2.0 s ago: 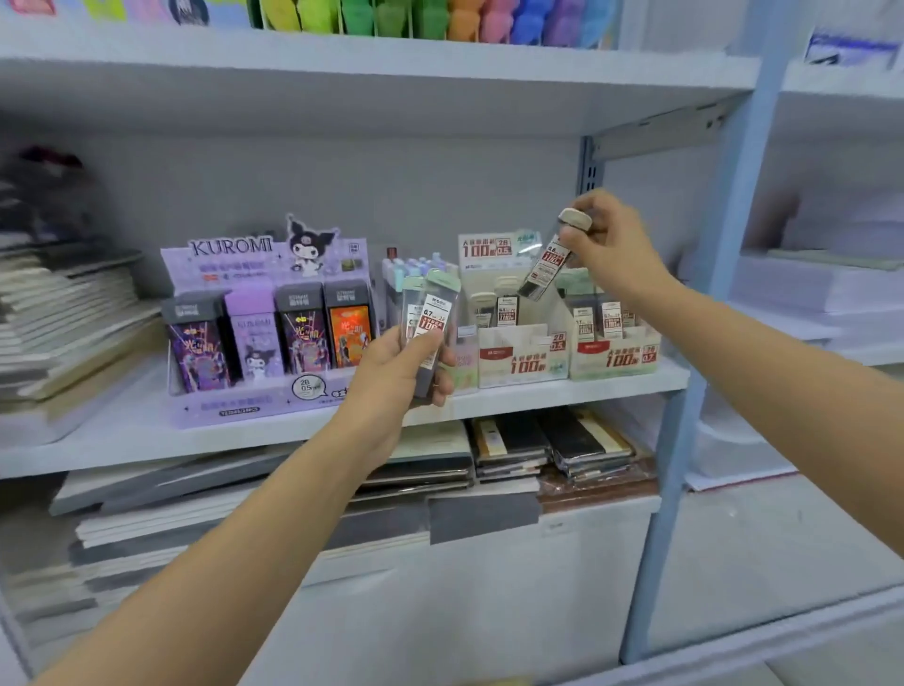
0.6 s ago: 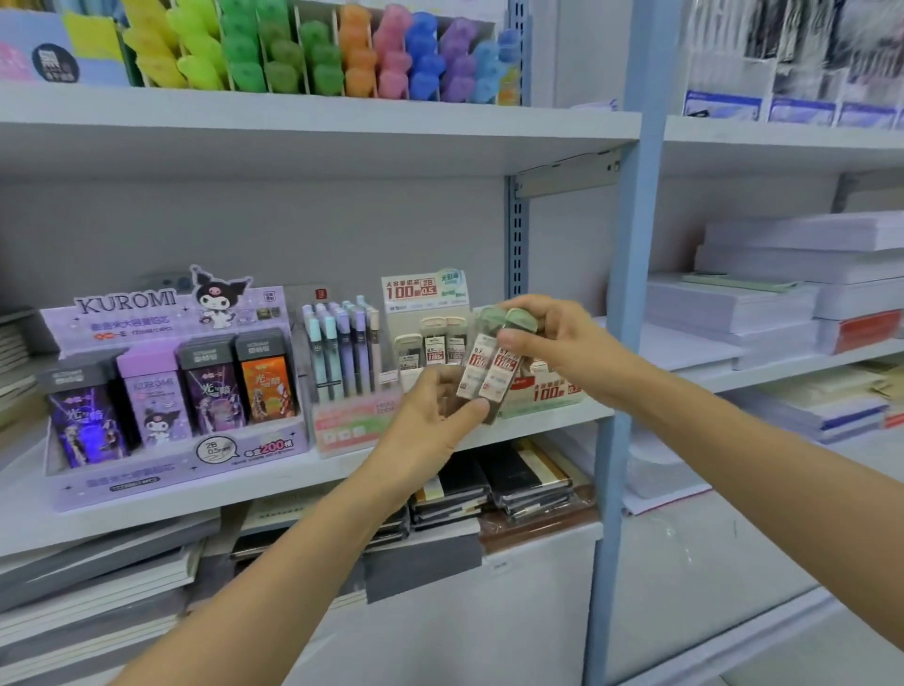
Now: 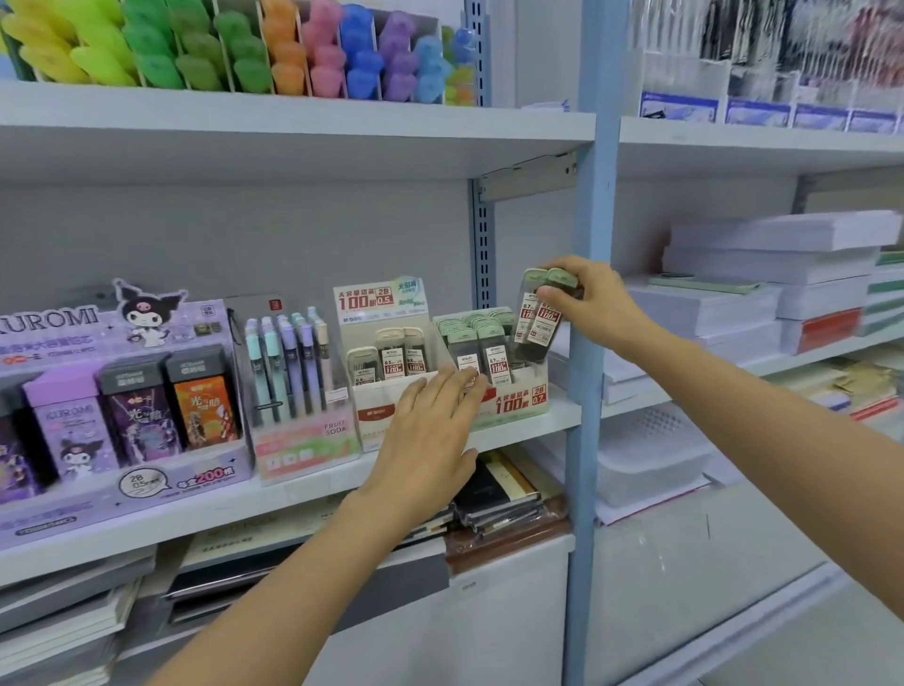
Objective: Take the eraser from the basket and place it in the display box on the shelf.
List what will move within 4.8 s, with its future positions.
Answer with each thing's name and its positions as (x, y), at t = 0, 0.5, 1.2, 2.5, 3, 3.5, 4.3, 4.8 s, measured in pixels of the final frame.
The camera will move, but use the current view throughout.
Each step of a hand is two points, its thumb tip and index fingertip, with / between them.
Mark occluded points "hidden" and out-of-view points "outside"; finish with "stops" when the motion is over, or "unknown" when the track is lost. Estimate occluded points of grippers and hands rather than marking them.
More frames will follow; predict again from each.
pair of green-capped refill cases: (541, 314) (528, 352) stops
left hand: (478, 435)/(486, 362) (479, 434)/(489, 367) outside outside outside outside outside outside
right hand: (542, 287)/(538, 274) (517, 341)/(514, 320) outside outside outside outside outside outside

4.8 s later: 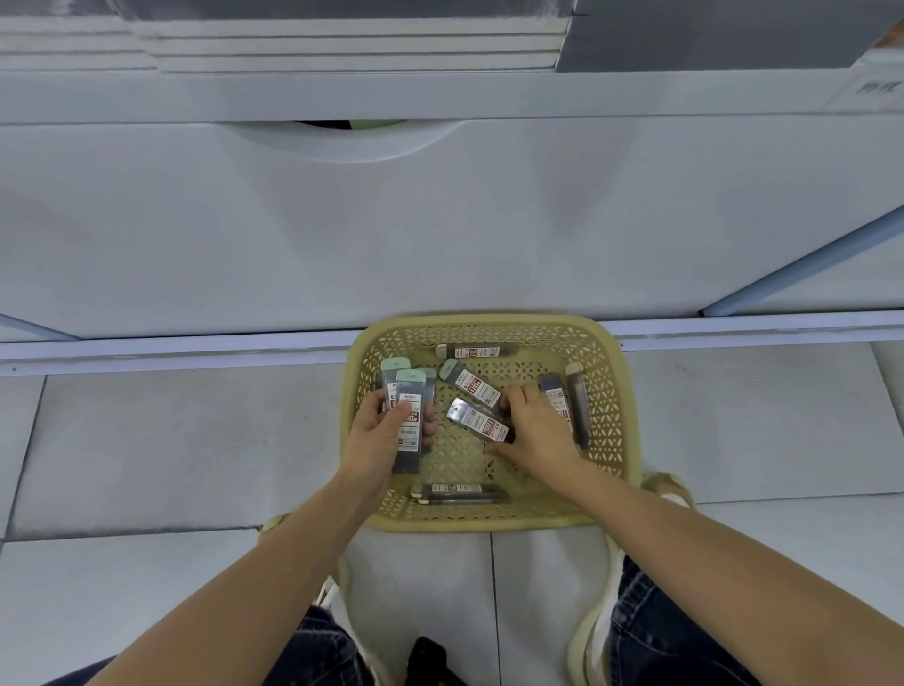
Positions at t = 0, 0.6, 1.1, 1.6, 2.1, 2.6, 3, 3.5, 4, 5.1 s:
green-capped lead refill case: (395, 403) (398, 405) (419, 385) (402, 360) (373, 276) (569, 22) outside hidden hidden hidden
green-capped lead refill case: (410, 421) (407, 425) (419, 402) (399, 387) (354, 355) hidden hidden hidden hidden hidden
green-capped lead refill case: (473, 385) (477, 413) (472, 427) (479, 403) (515, 258) (748, 323) (867, 85) hidden hidden hidden
green-capped lead refill case: (480, 421) (489, 424) (501, 405) (553, 335) (627, 274) (775, 320) (798, 177) hidden hidden hidden
left hand: (407, 400)/(410, 392) (417, 406)/(414, 395) (460, 409)/(440, 391) (451, 402)/(441, 369) (474, 288)/(428, 270) (851, 147)/(709, 85) unknown
right hand: (485, 447)/(505, 408) (489, 438)/(501, 409) (505, 417)/(497, 412) (557, 348)/(535, 338) (660, 303)/(606, 291) (836, 377)/(820, 266) (853, 193)/outside unknown

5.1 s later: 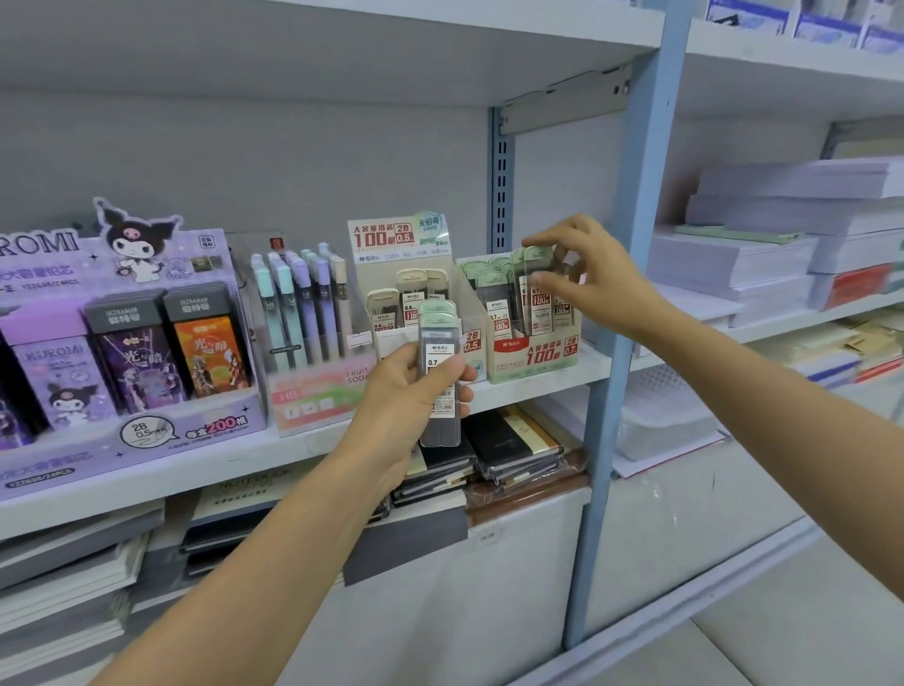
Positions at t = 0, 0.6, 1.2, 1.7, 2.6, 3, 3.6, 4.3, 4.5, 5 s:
green-capped lead refill case: (439, 368) (442, 327) (590, 230) (574, 273) (551, 286) (542, 291) hidden hidden hidden hidden
green-capped lead refill case: (441, 379) (455, 332) hidden hidden hidden hidden hidden hidden hidden hidden
left hand: (459, 353)/(458, 340) (474, 316)/(467, 295) (528, 340)/(528, 287) (515, 371)/(524, 304) (462, 415)/(483, 379) outside outside outside outside outside
right hand: (533, 271)/(525, 242) (478, 242)/(466, 219) (617, 188)/(602, 184) (574, 235)/(555, 227) (522, 303)/(507, 290) (394, 677)/(393, 676) outside outside outside outside

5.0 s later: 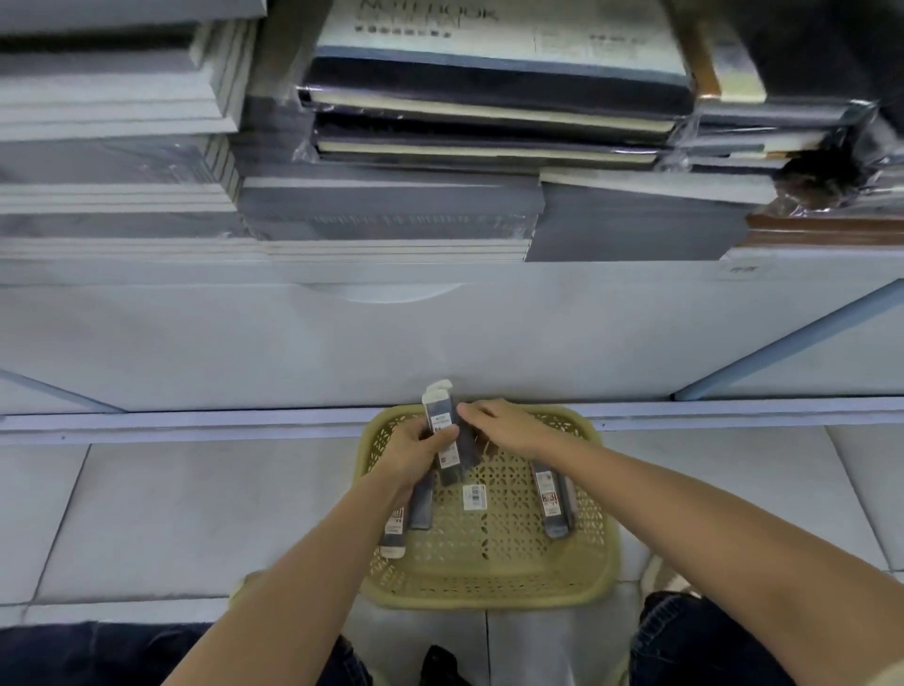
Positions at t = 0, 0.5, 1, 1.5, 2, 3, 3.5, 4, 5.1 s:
white-capped lead refill case: (442, 431) (459, 434) (469, 428) (370, 422) (350, 436) (375, 439) (445, 416) (594, 214) hidden
white-capped lead refill case: (459, 424) (488, 421) (490, 438) (375, 426) (356, 439) (380, 443) (453, 425) (651, 239) hidden
white-capped lead refill case: hidden hidden hidden (469, 437) (468, 500) (482, 534) (482, 534) (482, 534) hidden
green-capped lead refill case: (421, 502) (421, 502) (421, 502) (421, 502) (421, 502) (443, 496) (481, 422) (781, 247) hidden
left hand: (456, 429)/(459, 428) (466, 423)/(484, 428) (485, 426)/(508, 442) (386, 424)/(387, 436) (368, 442)/(365, 457) (393, 444)/(389, 457) (491, 439)/(480, 436) (709, 187)/(696, 216) unknown
right hand: (457, 400)/(455, 422) (481, 412)/(490, 410) (481, 399)/(495, 415) (480, 454)/(476, 437) (478, 477)/(482, 453) (440, 474)/(439, 467) (501, 381)/(487, 366) (782, 101)/(744, 150) unknown

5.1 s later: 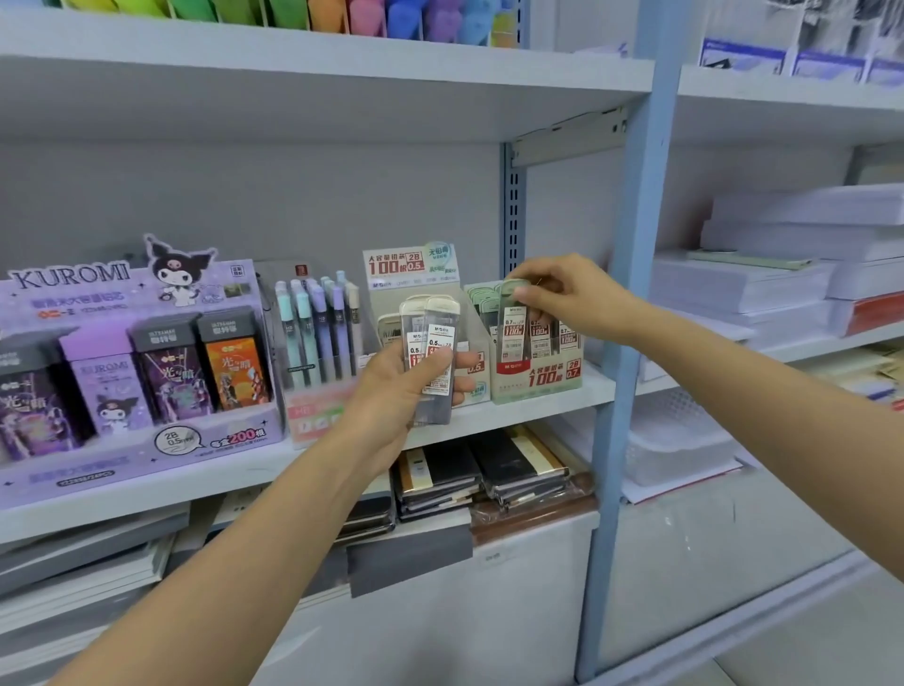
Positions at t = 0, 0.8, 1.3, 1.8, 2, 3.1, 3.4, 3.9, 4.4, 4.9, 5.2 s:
white-capped lead refill case: (417, 355) (415, 366) (442, 261) (410, 292) (411, 297) (383, 301) (383, 301) (377, 296) (408, 282) (389, 333) (391, 333)
white-capped lead refill case: (439, 359) (436, 373) (467, 265) (432, 294) (441, 295) (419, 298) (425, 313) (424, 329) stops
left hand: (448, 347)/(449, 332) (434, 370)/(428, 355) (400, 394)/(401, 333) (387, 404)/(403, 344) (387, 404)/(403, 341) (397, 382)/(402, 330) (392, 386)/(400, 337) (390, 388)/(400, 335) (375, 404)/(393, 344) (376, 409)/(395, 344) (379, 406)/(396, 336)
right hand: (514, 291)/(504, 291) (428, 332)/(419, 333) (459, 227)/(457, 226) (414, 266)/(410, 256) (422, 264)/(412, 245) (407, 284)/(400, 273) (411, 298)/(400, 282) (366, 284)/(361, 271) (414, 247)/(412, 242) (384, 302)/(381, 297) (388, 304)/(382, 283)

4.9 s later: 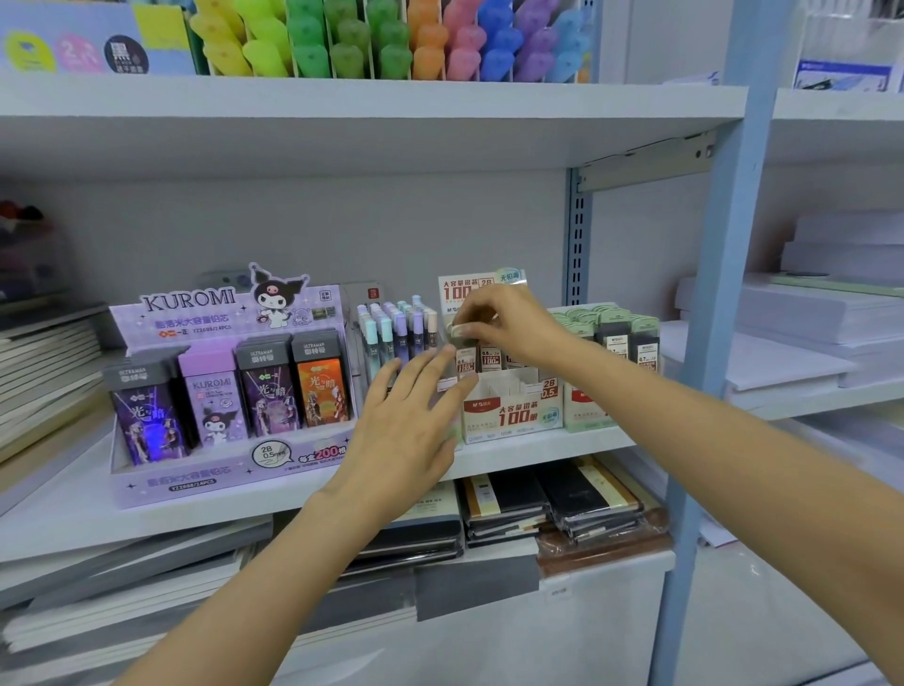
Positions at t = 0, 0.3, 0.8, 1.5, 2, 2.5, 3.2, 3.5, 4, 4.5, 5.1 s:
white-capped lead refill case: hidden hidden outside outside outside outside outside outside (428, 582) (411, 629) (416, 600)
green-capped lead refill case: hidden hidden outside outside outside outside (304, 679) (306, 638) (322, 560) (329, 581) (299, 570)
green-capped lead refill case: hidden hidden hidden hidden hidden hidden outside outside (386, 572) (394, 604) (379, 577)
left hand: (452, 432)/(472, 368) (455, 429)/(474, 361) outside/(366, 682) outside outside outside outside (333, 640)/(364, 659) (373, 574)/(373, 561) (373, 553)/(382, 557) (372, 532)/(359, 548)
right hand: (459, 326)/(455, 322) (462, 328)/(456, 307) (379, 608)/(383, 625) outside outside outside (370, 662)/(377, 653) (380, 639)/(354, 609) (448, 542)/(433, 545) (430, 593)/(406, 604) (434, 561)/(403, 555)

